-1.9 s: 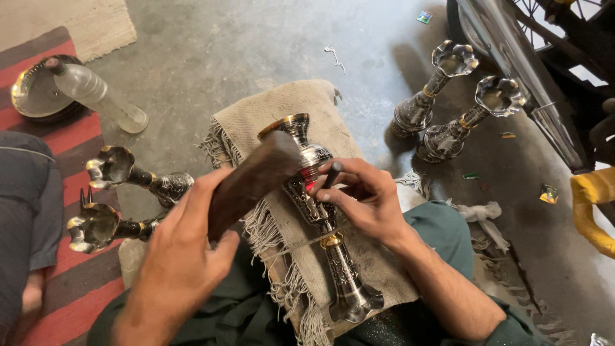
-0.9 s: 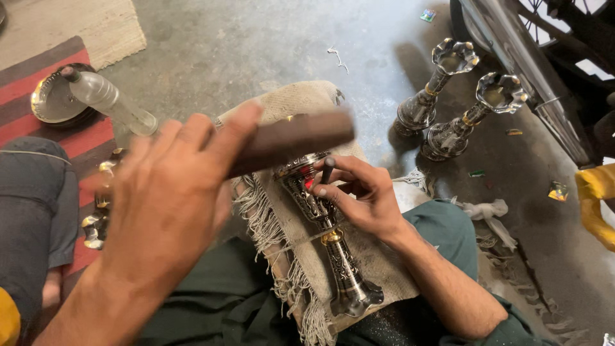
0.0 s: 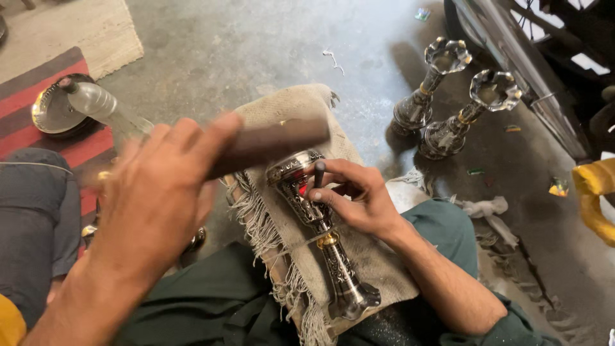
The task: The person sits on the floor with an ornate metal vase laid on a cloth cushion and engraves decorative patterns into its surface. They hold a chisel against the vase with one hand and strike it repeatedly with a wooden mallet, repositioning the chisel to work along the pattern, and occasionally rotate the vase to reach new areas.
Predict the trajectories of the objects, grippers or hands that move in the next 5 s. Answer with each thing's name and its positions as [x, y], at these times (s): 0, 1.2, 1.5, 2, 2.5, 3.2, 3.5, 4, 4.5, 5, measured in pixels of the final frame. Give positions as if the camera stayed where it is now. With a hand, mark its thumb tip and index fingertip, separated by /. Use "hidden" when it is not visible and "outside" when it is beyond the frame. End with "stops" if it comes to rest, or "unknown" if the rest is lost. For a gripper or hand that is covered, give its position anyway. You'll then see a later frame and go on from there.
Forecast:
dark wooden mallet: [216, 157] [183, 183] [190, 243] [210, 303] [219, 292] [240, 278] [231, 265] [243, 214] [237, 200] [239, 197]
small metal chisel: [317, 180] [320, 171] [360, 151] [370, 147] [378, 141] [326, 184] [321, 186] [321, 183] stops
left hand: [209, 179]/[233, 121] [188, 188]/[222, 141] [195, 270]/[186, 216] [296, 292]/[291, 273] [392, 296]/[391, 288] [256, 291]/[243, 257] [253, 277]/[240, 260] [249, 238]/[233, 183] [233, 209]/[240, 158] [249, 212]/[234, 154]
right hand: [316, 196]/[309, 169] [319, 186]/[311, 165] [356, 154]/[356, 137] [365, 149]/[371, 133] [374, 144]/[380, 129] [328, 198]/[318, 170] [324, 198]/[313, 175] [328, 193]/[317, 169] stops

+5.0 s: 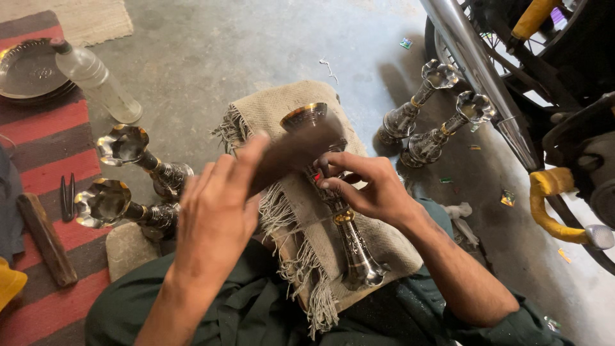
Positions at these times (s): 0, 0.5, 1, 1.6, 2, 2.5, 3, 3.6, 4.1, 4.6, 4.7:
dark wooden mallet: [261, 173] [257, 172] [256, 172] [262, 167] [261, 175] [240, 178] [237, 188] [249, 171] [262, 160] [268, 154] [249, 165]
small metal chisel: [325, 171] [322, 172] [319, 172] [318, 174] [316, 175] [317, 172] [315, 174] [311, 175] stops
left hand: [257, 195]/[260, 132] [239, 181]/[259, 133] [236, 187]/[254, 137] [255, 198]/[254, 135] [240, 202]/[254, 144] [220, 203]/[230, 145] [232, 217]/[226, 158] [226, 195]/[255, 132] [250, 189]/[251, 117] [254, 193]/[254, 119] [220, 183]/[248, 128]
right hand: [329, 183]/[321, 161] [324, 184]/[317, 165] [323, 185]/[317, 166] [320, 184]/[311, 159] [317, 187]/[310, 173] [317, 182]/[305, 158] [317, 187]/[306, 156] [314, 189]/[303, 164] [318, 184]/[309, 166] [316, 184]/[306, 163] [312, 185]/[308, 176]

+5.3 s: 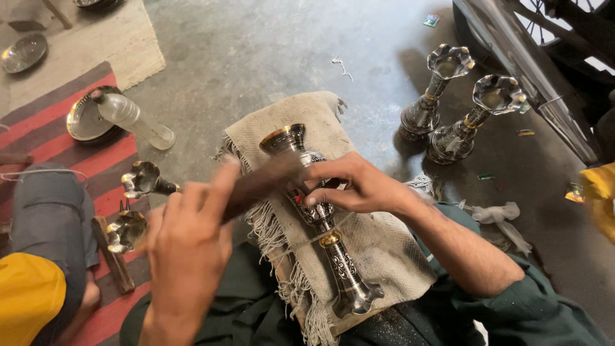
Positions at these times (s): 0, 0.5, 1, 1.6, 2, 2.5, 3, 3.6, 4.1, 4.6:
dark wooden mallet: [233, 198] [219, 203] [225, 222] [216, 270] [289, 337] [295, 327] stops
small metal chisel: [305, 187] [307, 184] [304, 193] [376, 121] hidden hidden hidden hidden [406, 162] [475, 245]
thin beige cord: [313, 239] [313, 239] [313, 239] [313, 239] [313, 239] [313, 239] [333, 223] [333, 231] [331, 225] [320, 241]
left hand: [219, 219]/[229, 161] [208, 219]/[213, 167] [239, 240]/[213, 186] [226, 290]/[203, 244] [284, 326]/[275, 291] [301, 314]/[294, 282] [317, 301]/[313, 275] [326, 283]/[323, 266] [324, 279]/[320, 269] [318, 250]/[311, 230]
right hand: [308, 204]/[303, 194] [308, 197]/[293, 176] [310, 204]/[299, 178] [367, 129]/[370, 125] [372, 173]/[366, 170] [356, 185]/[347, 181] [378, 159]/[376, 148] [353, 182]/[341, 177] [394, 146]/[403, 136] [458, 233]/[454, 220]

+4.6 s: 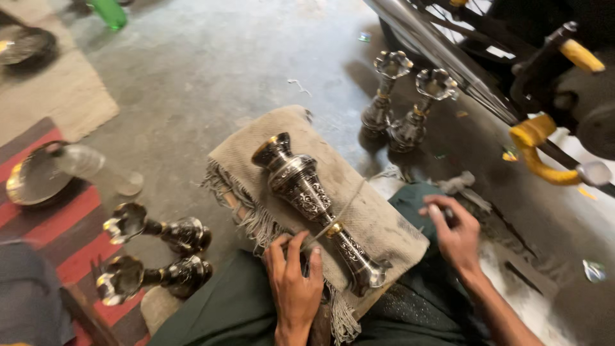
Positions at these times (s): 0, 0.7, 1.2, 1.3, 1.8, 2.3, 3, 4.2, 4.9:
small metal chisel: [447, 213] hidden hidden hidden hidden hidden hidden [408, 195] [351, 214]
ornate engraved metal vase: [321, 213] [297, 179] [294, 181] [294, 181] [294, 181] [294, 181] [294, 181] [296, 179] [291, 175]
thin beige cord: [330, 225] [306, 189] [310, 185] [311, 187] [306, 190] [306, 207] [305, 193] [295, 186] [295, 186]
left hand: [316, 252]/[304, 235] [276, 244]/[269, 219] [260, 250]/[257, 239] [256, 249]/[252, 237] [259, 243]/[254, 231] [275, 246]/[261, 228] [280, 219]/[278, 215] [365, 262]/[363, 235] [315, 331]/[313, 311]
right hand: [430, 206]/[424, 196] [367, 234]/[353, 220] [390, 201]/[381, 180] [382, 180]/[379, 162] [333, 196]/[321, 181] [324, 195]/[315, 185] [323, 201]/[320, 193] [405, 203]/[402, 185] [350, 227]/[341, 215]

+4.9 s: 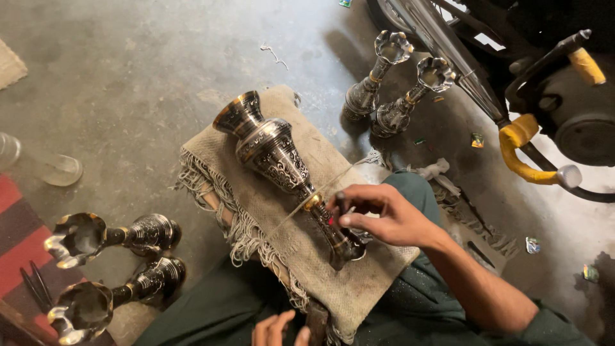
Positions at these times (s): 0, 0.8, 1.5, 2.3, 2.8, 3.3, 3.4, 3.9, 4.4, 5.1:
dark wooden mallet: [315, 327] [253, 266] [247, 245] [249, 246] [239, 261] [256, 226] [264, 226] [252, 224] [220, 230] [254, 224]
small metal chisel: [342, 209] [322, 217] [321, 218] [320, 218] [316, 219] [308, 221] stops
left hand: [295, 313]/[292, 294] [273, 284]/[240, 234] [249, 256]/[237, 200] [241, 267]/[238, 214] [259, 281]/[240, 251] [236, 254]/[235, 198] [241, 252]/[238, 192] [229, 248]/[231, 193] [235, 252]/[209, 207] [221, 252]/[229, 195]
right hand: [342, 222]/[331, 209] [329, 228]/[314, 202] [328, 230]/[310, 204] [326, 228]/[311, 205] [326, 232]/[306, 205] [318, 236]/[300, 212] [319, 235]/[304, 215] [318, 234]/[302, 213] [314, 235]/[298, 208] [312, 234]/[298, 212]

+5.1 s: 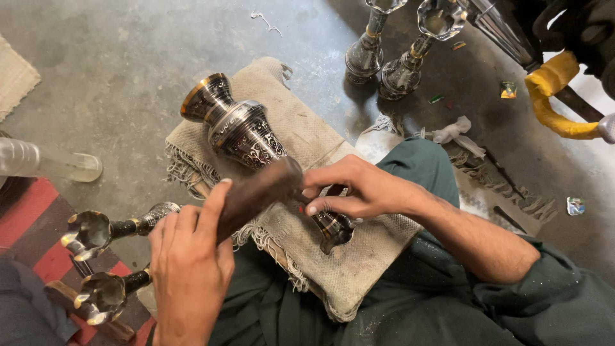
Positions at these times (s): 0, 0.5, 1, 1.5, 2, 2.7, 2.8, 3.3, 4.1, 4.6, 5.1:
dark wooden mallet: [234, 213] [238, 202] [223, 195] [238, 259] [222, 237] [228, 186] [229, 193] [227, 185] [227, 180] [238, 190] [232, 191]
small metal chisel: [303, 199] [301, 196] [299, 196] [309, 183] [297, 192] [296, 186] stops
left hand: [223, 236]/[219, 181] [237, 226]/[226, 168] [228, 224]/[200, 168] [269, 264]/[242, 237] [229, 261]/[206, 212] [229, 215]/[228, 148] [226, 219]/[230, 152] [228, 211]/[226, 145] [237, 206]/[220, 139] [235, 208]/[230, 142] [228, 214]/[234, 151]
right hand: [310, 213]/[294, 192] [313, 211]/[299, 188] [310, 212]/[299, 195] [317, 198]/[300, 179] [304, 208]/[288, 182] [305, 203]/[292, 179] [305, 202]/[294, 183] [308, 201]/[293, 180] [303, 205]/[292, 189] [303, 203]/[290, 186] [303, 201]/[286, 182]

